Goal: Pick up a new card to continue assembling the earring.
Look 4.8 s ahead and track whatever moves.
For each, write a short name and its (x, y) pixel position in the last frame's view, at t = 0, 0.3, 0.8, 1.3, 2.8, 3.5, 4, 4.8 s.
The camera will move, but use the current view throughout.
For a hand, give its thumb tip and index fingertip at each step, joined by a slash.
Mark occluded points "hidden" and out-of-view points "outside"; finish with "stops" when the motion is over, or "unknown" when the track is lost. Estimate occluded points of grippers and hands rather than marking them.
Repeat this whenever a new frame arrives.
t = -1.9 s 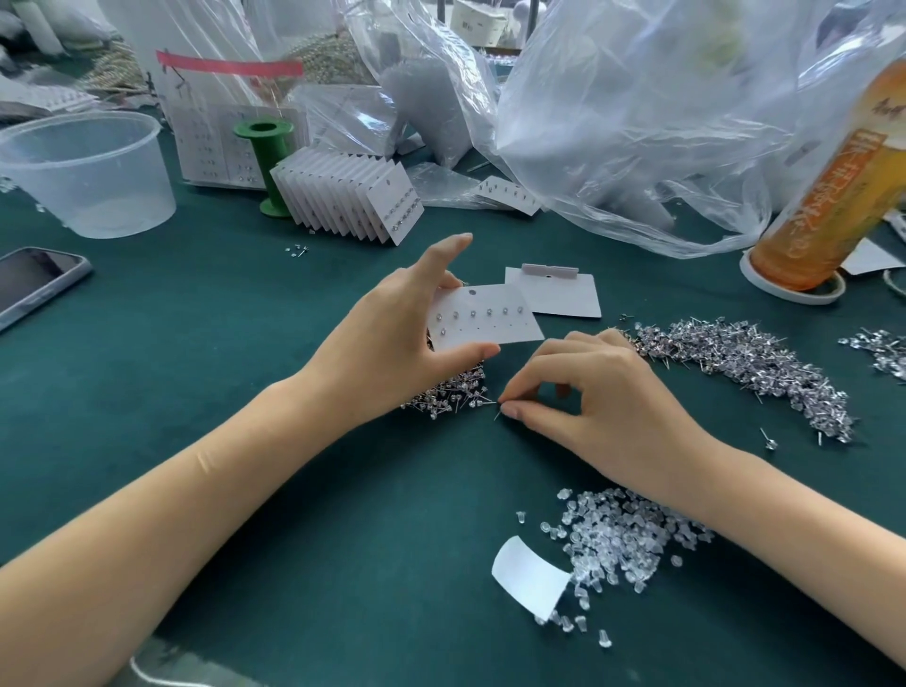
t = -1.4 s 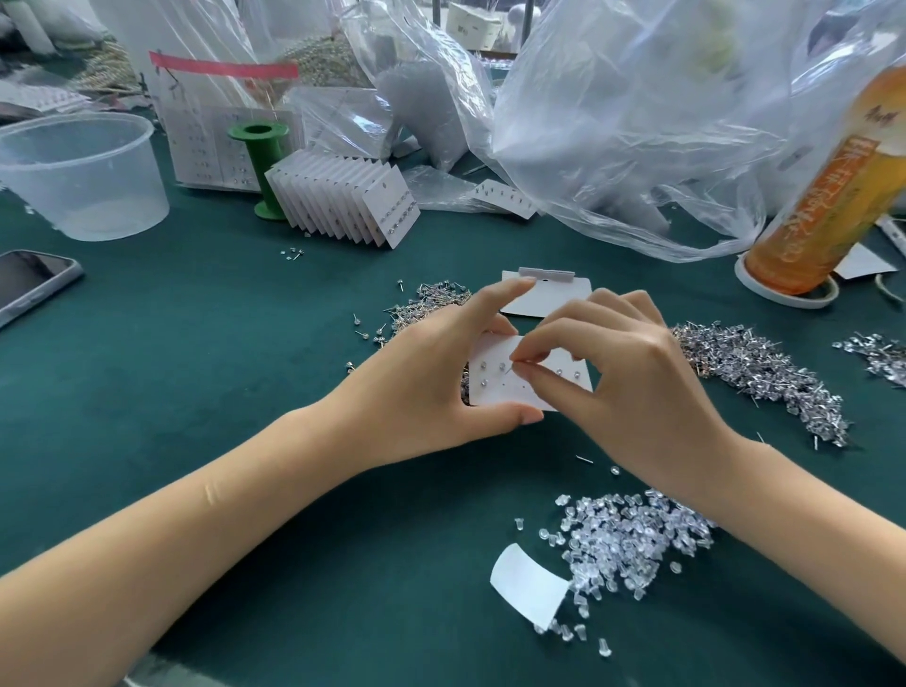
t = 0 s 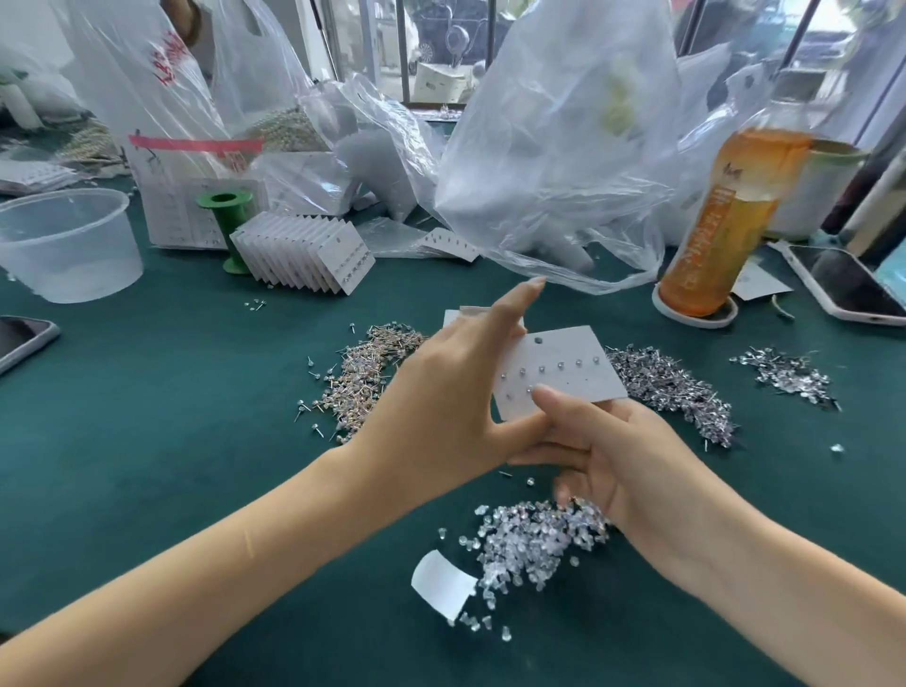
white earring display card: (556, 371) (638, 392) (727, 362) (726, 413) (644, 581) (640, 582) (637, 583) (638, 592)
left hand: (566, 408)/(540, 277) (640, 438)/(614, 296) (677, 443)/(637, 314) (605, 475)/(609, 473) (626, 493)/(640, 475) (623, 494)/(630, 478) (629, 502)/(639, 487) (630, 510)/(636, 496)
right hand: (536, 401)/(511, 415) (596, 425)/(574, 429) (662, 399)/(671, 396) (665, 440)/(687, 432) (659, 485)/(646, 510) (652, 488)/(640, 513) (650, 493)/(642, 519) (650, 497)/(640, 521)

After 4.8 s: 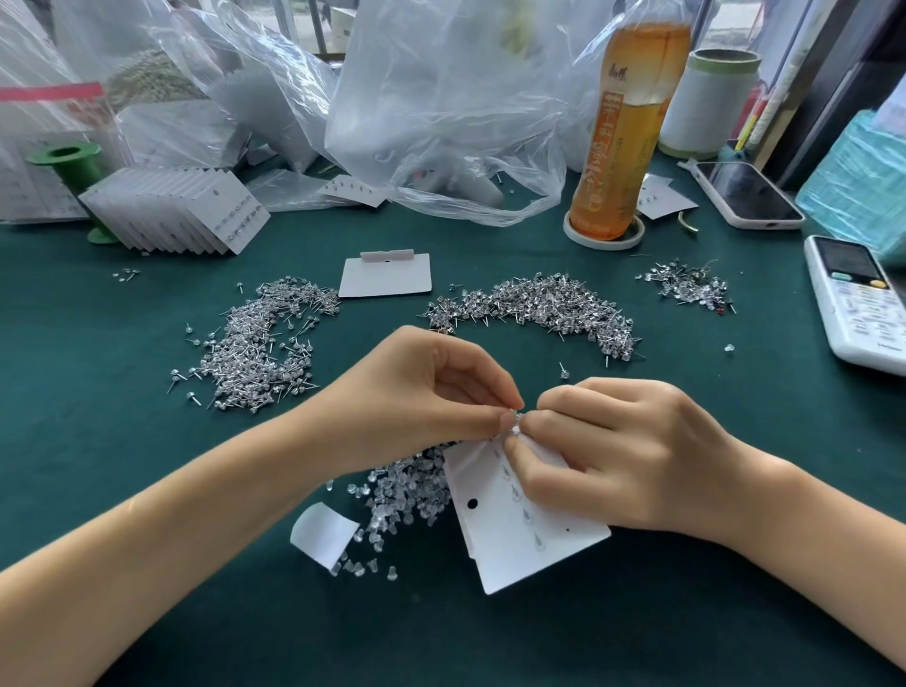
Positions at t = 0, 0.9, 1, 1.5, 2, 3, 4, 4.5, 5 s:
white earring display card: (524, 509) (522, 499) (526, 462) (566, 335) (563, 338) (613, 289) (571, 373) (527, 465) (523, 465)
left hand: (511, 429)/(517, 414) (518, 424)/(524, 407) (523, 385)/(524, 386) (520, 351)/(526, 387) (518, 351)/(527, 389) (499, 387)/(498, 394) (489, 356)/(492, 359) (527, 396)/(524, 400) (527, 403)/(527, 409)
right hand: (534, 415)/(525, 440) (533, 403)/(522, 429) (529, 403)/(526, 422) (524, 398)/(530, 380) (523, 398)/(525, 375) (587, 333)/(575, 315) (552, 380)/(565, 399) (558, 391)/(565, 425) (555, 396)/(556, 427)

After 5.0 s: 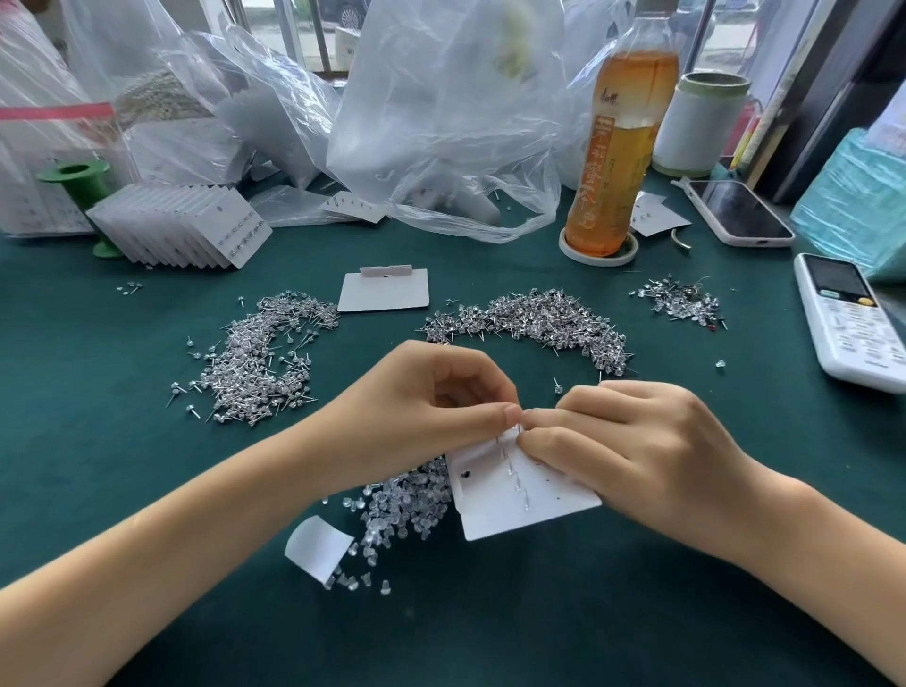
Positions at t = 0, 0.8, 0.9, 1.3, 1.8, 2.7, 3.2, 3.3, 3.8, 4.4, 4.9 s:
white earring display card: (517, 480) (504, 498) (503, 498) (502, 508) (501, 506) (515, 351) (509, 348) (509, 347) (537, 348) (550, 380) (537, 391)
left hand: (521, 419)/(520, 425) (519, 435)/(518, 440) (517, 435)/(518, 440) (511, 452)/(513, 454) (513, 443)/(515, 447) (528, 402)/(507, 301) (511, 404)/(508, 285) (510, 404)/(509, 284) (492, 349)/(493, 329) (472, 360)/(493, 358) (492, 349)/(494, 322)
right hand: (548, 412)/(549, 442) (530, 432)/(517, 446) (532, 435)/(517, 447) (532, 433)/(512, 451) (536, 431)/(509, 447) (550, 353)/(563, 375) (551, 357)/(534, 373) (553, 356)/(534, 371) (552, 371)/(549, 367) (591, 326)/(537, 365) (538, 370)/(520, 379)

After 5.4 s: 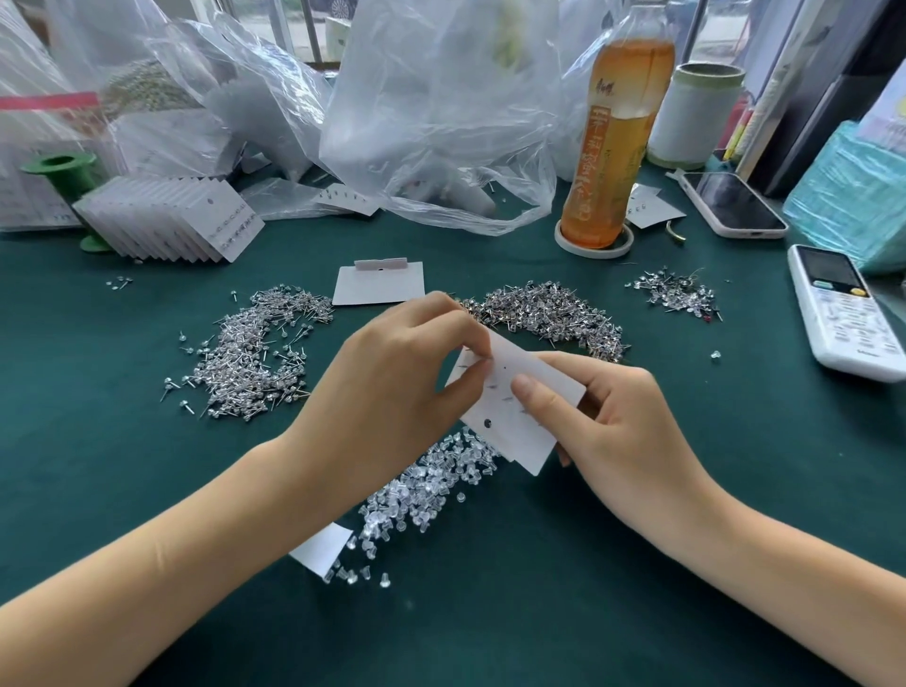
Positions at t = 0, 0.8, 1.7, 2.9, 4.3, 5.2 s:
white earring display card: (515, 398) (509, 409) (515, 413) (531, 330) (490, 337) (520, 357)
silver stud earring: hidden hidden hidden hidden (552, 372) (517, 362)
left hand: (481, 361)/(477, 356) (472, 373)/(471, 360) (483, 381)/(478, 365) (474, 311)/(463, 289) (496, 381)/(481, 293) (527, 408)/(511, 301)
right hand: (513, 379)/(489, 385) (510, 389)/(479, 393) (519, 391)/(496, 402) (568, 329)/(552, 372) (540, 381)/(558, 376) (536, 365)/(530, 361)

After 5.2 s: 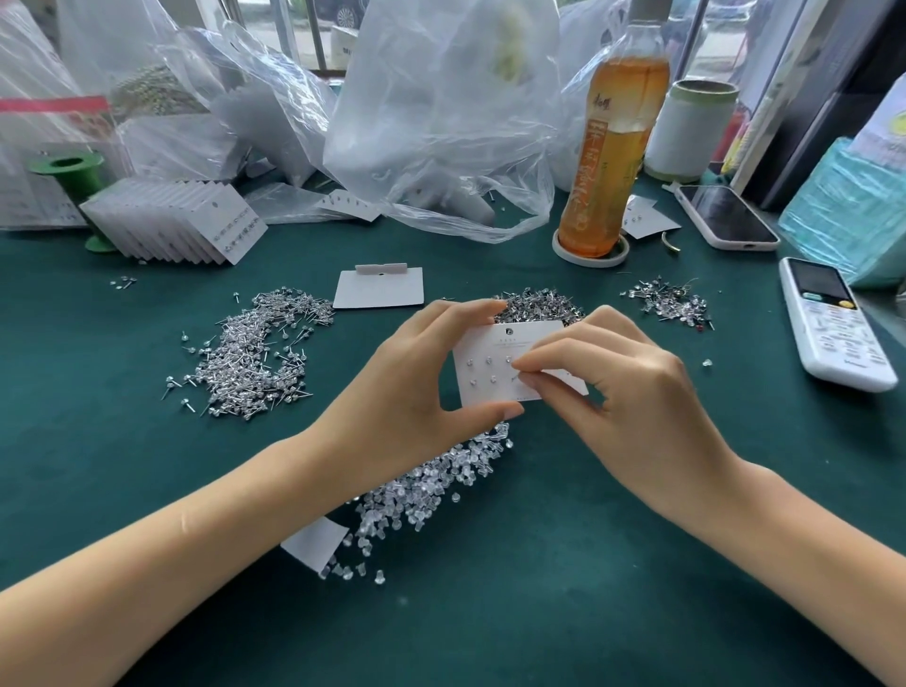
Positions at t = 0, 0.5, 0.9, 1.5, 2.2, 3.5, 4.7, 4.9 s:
white earring display card: (517, 363) (517, 361) (499, 350) (510, 360) (509, 356) (513, 356) (521, 354) (532, 342)
silver stud earring: (514, 367) (517, 377) (492, 356) (503, 371) (501, 368) (515, 372) hidden hidden
left hand: (522, 413)/(509, 307) (524, 410)/(508, 304) (510, 387)/(484, 302) (513, 405)/(500, 306) (513, 403)/(501, 307) (520, 402)/(502, 296) (517, 403)/(511, 298) (503, 341)/(488, 270)
right hand: (532, 370)/(526, 366) (549, 337)/(536, 311) (593, 359)/(607, 377) (575, 355)/(595, 367) (597, 328)/(599, 330) (526, 369)/(539, 310) (523, 378)/(509, 344) (529, 374)/(523, 336)

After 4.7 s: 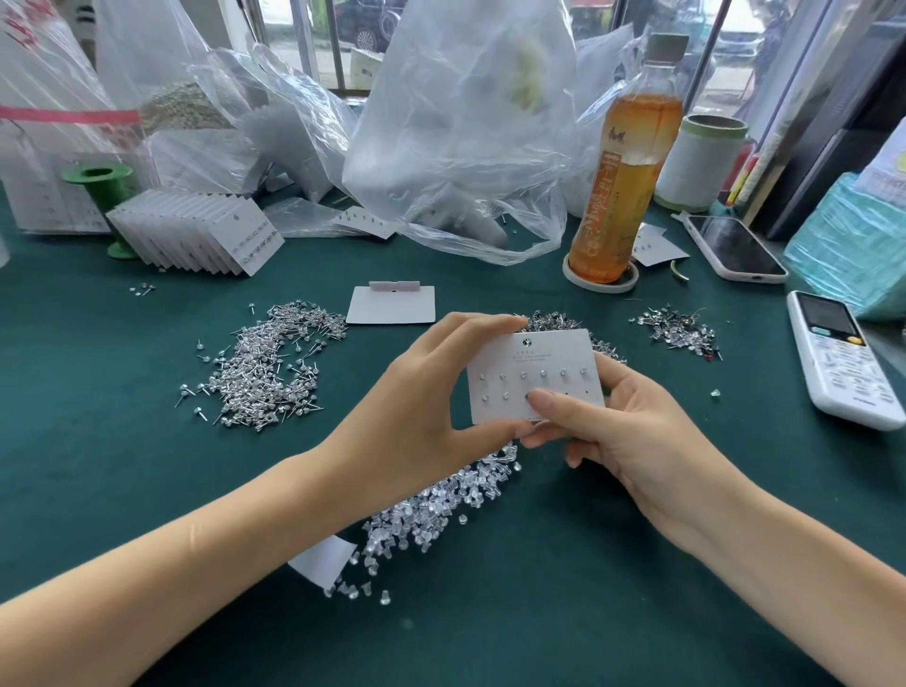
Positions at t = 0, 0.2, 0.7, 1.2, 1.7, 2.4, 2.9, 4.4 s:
white earring display card: (534, 377) (545, 366) (560, 363) (554, 365) (526, 397) (487, 492) stops
left hand: (528, 425)/(526, 322) (517, 364)/(504, 294) (457, 422)/(462, 420) (471, 450)/(479, 448) (473, 411)/(481, 397) (487, 441)/(506, 425) (495, 445)/(509, 430) (497, 446)/(515, 426)
right hand: (536, 402)/(522, 366) (542, 398)/(535, 359) (556, 400)/(549, 357) (553, 398)/(544, 356) (511, 428)/(524, 381) (517, 451)/(500, 456) stops

